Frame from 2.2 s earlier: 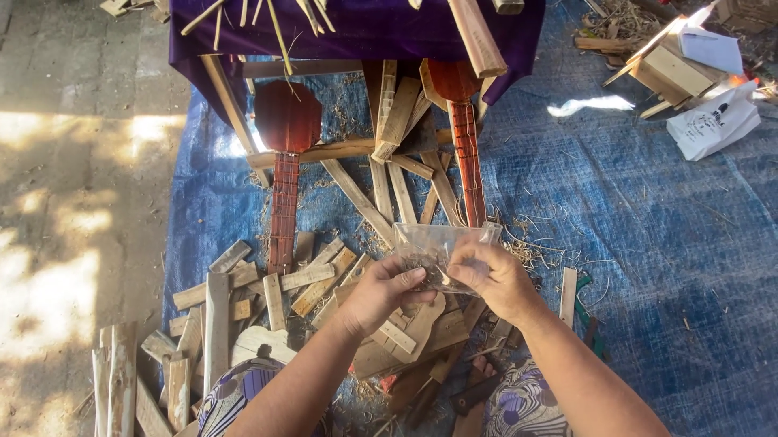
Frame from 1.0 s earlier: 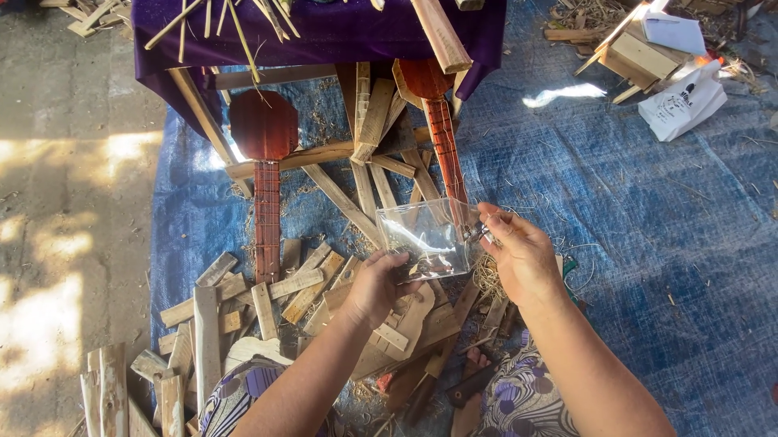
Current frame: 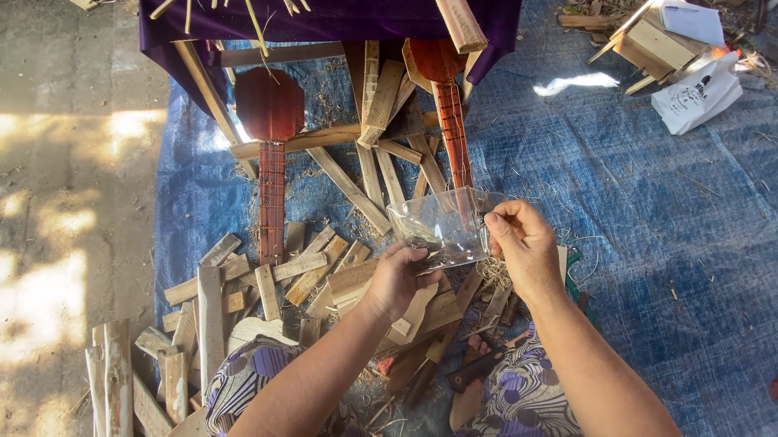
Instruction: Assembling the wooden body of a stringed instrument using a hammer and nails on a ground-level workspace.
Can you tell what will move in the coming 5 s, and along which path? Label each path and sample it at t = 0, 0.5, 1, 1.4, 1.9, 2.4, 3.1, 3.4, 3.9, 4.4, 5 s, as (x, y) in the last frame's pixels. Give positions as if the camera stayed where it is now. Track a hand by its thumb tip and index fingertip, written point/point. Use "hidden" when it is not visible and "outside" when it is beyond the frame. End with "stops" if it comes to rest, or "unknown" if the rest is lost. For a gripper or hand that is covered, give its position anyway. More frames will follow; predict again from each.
clear plastic bag of nails: (442, 229) (440, 228) (446, 218) (443, 233) (432, 240) (424, 228) (427, 227) (429, 232) (501, 240) (480, 261) (475, 256)
left hand: (425, 250)/(420, 244) (424, 249)/(421, 242) (431, 252)/(423, 233) (427, 256)/(423, 241) (423, 258)/(426, 246) (410, 242)/(407, 237) (408, 239)/(399, 232) (414, 242)/(406, 235) (366, 227)/(363, 221) (358, 241)/(360, 236) (384, 262)/(403, 270)
right hand: (490, 216)/(491, 220) (483, 224)/(488, 227) (527, 208)/(514, 209) (478, 235)/(467, 229) (443, 253)/(447, 252) (478, 219)/(473, 231) (466, 229)/(475, 216) (461, 237)/(461, 241) (513, 242)/(512, 250) (506, 268)/(507, 270) (399, 274)/(388, 274)

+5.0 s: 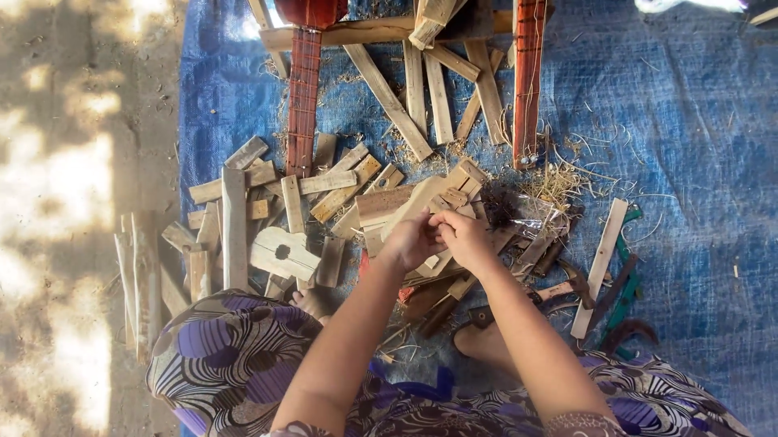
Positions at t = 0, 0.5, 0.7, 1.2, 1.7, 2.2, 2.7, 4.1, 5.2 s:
claw hammer with black grip: (537, 296) (537, 296) (537, 296) (537, 296) (534, 300) (558, 278) (447, 279) (447, 283) (464, 275)
left hand: (424, 205)/(445, 217) (431, 214)/(444, 222) (441, 242)/(444, 234) (420, 228)/(419, 220) (417, 235)/(416, 233) stops
right hand: (441, 227)/(428, 226) (450, 232)/(450, 221) (451, 234)/(455, 219) (482, 223)/(497, 211) (520, 283)/(558, 298) (552, 267)/(567, 267) (439, 276)/(444, 284) (442, 275)/(446, 286) (456, 271)/(462, 283)

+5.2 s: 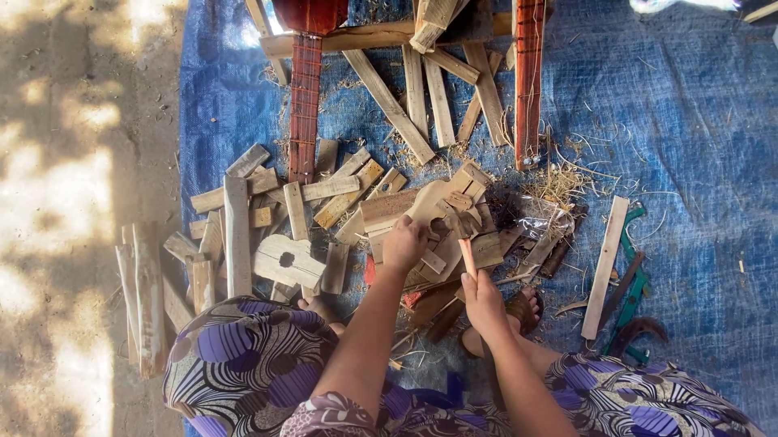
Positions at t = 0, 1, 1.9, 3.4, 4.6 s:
claw hammer with black grip: (474, 279) (460, 292) (468, 289) (460, 288) (462, 283)
left hand: (425, 235)/(420, 232) (424, 227)/(420, 226) (394, 211)/(392, 207) (424, 238)/(425, 237) (422, 240)/(420, 236)
right hand: (464, 274)/(470, 286) (452, 285)/(457, 303) (461, 283)/(462, 300) (449, 283)/(453, 288) (450, 281)/(458, 289)

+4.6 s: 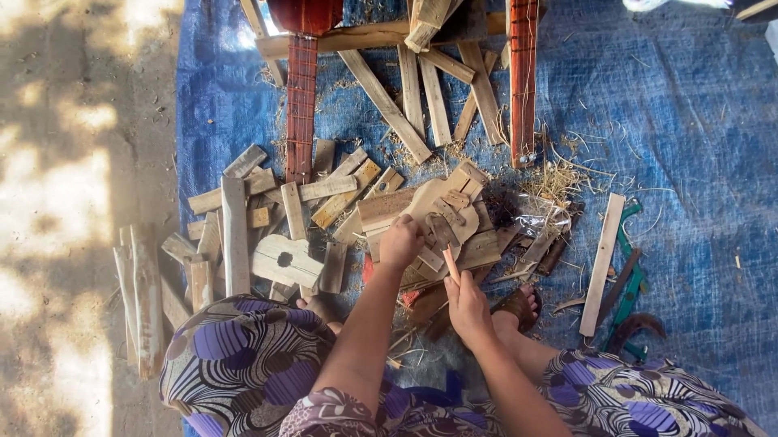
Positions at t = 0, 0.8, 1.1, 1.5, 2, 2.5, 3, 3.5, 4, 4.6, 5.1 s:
claw hammer with black grip: (458, 282) (454, 284) (455, 283) (460, 281) (454, 283) (459, 282) (466, 282) (490, 279) (486, 278) (456, 294) (456, 293)
left hand: (420, 239)/(417, 235) (405, 238)/(403, 227) (420, 248)/(415, 233) (427, 247)/(415, 236) (429, 249)/(418, 239) (429, 248)/(419, 238) (428, 247)/(418, 236) (426, 250)/(410, 227) (422, 236)/(419, 234) (425, 240)/(421, 240) (423, 239)/(419, 241)
right hand: (447, 279)/(456, 287) (442, 280)/(451, 288) (444, 281)/(453, 289) (449, 279)/(458, 287) (447, 282)/(453, 291) (450, 281)/(460, 284) (456, 278)/(462, 288) (483, 267)/(477, 280) (480, 271)/(474, 285) (446, 293)/(454, 303) (447, 294)/(455, 301)

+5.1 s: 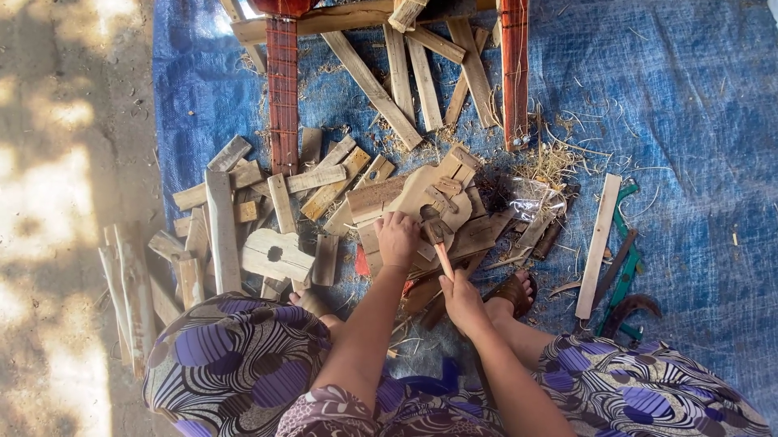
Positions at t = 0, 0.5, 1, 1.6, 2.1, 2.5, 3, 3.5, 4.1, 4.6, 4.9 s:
claw hammer with black grip: (451, 277) (462, 274) (458, 275) (453, 271) (456, 275) (455, 274) (463, 269) (456, 275) (473, 265) (475, 268) (468, 272)
left hand: (417, 224)/(412, 226) (415, 224)/(415, 224) (416, 226)/(411, 223) (423, 233)/(414, 221) (423, 236)/(414, 221) (423, 236)/(413, 221) (422, 236)/(412, 222) (421, 235)/(412, 222) (393, 215)/(388, 209) (382, 205)/(379, 206) (380, 203)/(374, 202)
right hand: (442, 278)/(450, 285) (454, 270)/(456, 286) (452, 274)/(452, 288) (443, 269)/(450, 279) (443, 271)/(453, 277) (445, 274)/(453, 277) (454, 268)/(460, 275) (446, 274)/(455, 276) (465, 266)/(468, 269) (466, 266)/(468, 273) (460, 270)/(462, 281)

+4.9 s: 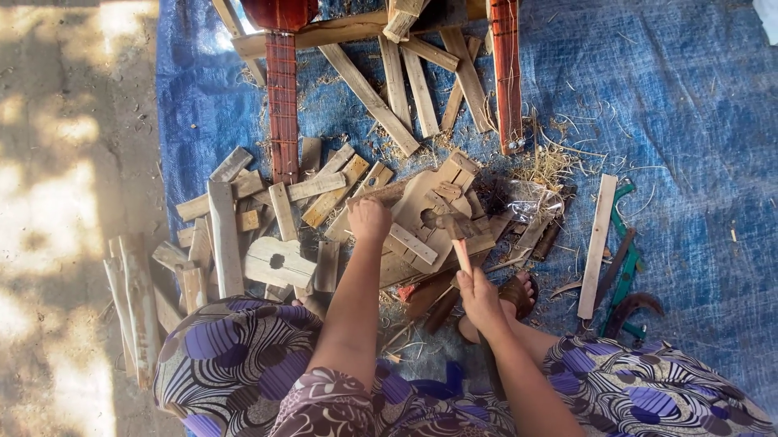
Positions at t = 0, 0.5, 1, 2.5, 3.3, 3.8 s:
left hand: (380, 208)/(375, 208) (413, 227)/(416, 223) (420, 235)/(419, 232) (414, 226)/(412, 215) (423, 228)/(423, 230) (422, 230)/(425, 227)

